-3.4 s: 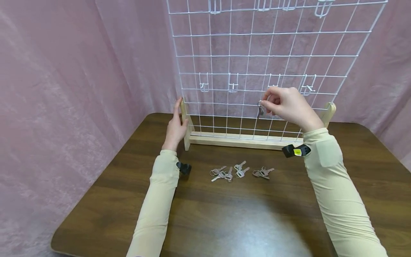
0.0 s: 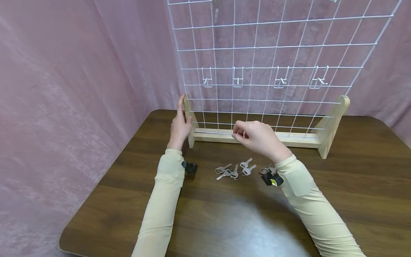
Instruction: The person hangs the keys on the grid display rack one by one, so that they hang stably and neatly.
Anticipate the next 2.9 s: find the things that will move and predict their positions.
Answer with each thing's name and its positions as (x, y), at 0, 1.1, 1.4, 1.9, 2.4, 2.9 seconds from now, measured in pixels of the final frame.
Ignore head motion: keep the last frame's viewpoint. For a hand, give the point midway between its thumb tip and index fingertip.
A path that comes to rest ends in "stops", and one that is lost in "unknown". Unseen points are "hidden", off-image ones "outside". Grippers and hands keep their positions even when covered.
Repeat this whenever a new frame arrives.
silver key on a ring: (223, 168) (223, 171) (224, 171) (231, 169) (247, 156) (261, 128)
right hand: (232, 136) (223, 173) (223, 173) (230, 174) (239, 148) (258, 119)

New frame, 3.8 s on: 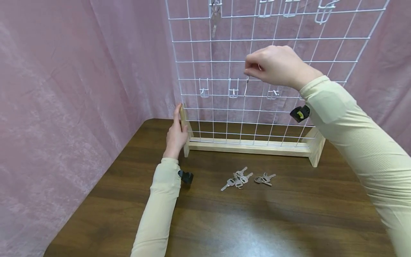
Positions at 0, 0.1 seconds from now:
silver key on a ring: (247, 84) (249, 76)

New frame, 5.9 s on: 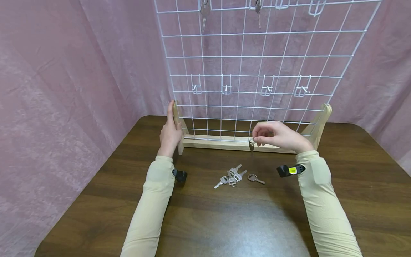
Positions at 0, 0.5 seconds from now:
silver key on a ring: (251, 147) (255, 132)
right hand: (252, 139) (255, 124)

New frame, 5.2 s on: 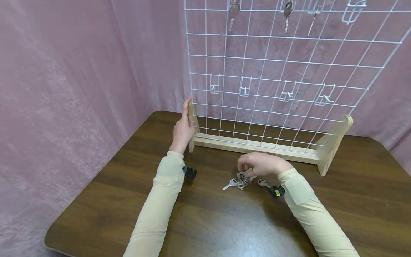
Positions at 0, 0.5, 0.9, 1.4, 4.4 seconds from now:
silver key on a ring: (242, 175) (243, 175) (244, 174) (253, 161) hidden
right hand: (242, 173) (243, 175) (242, 170) (252, 154) unknown

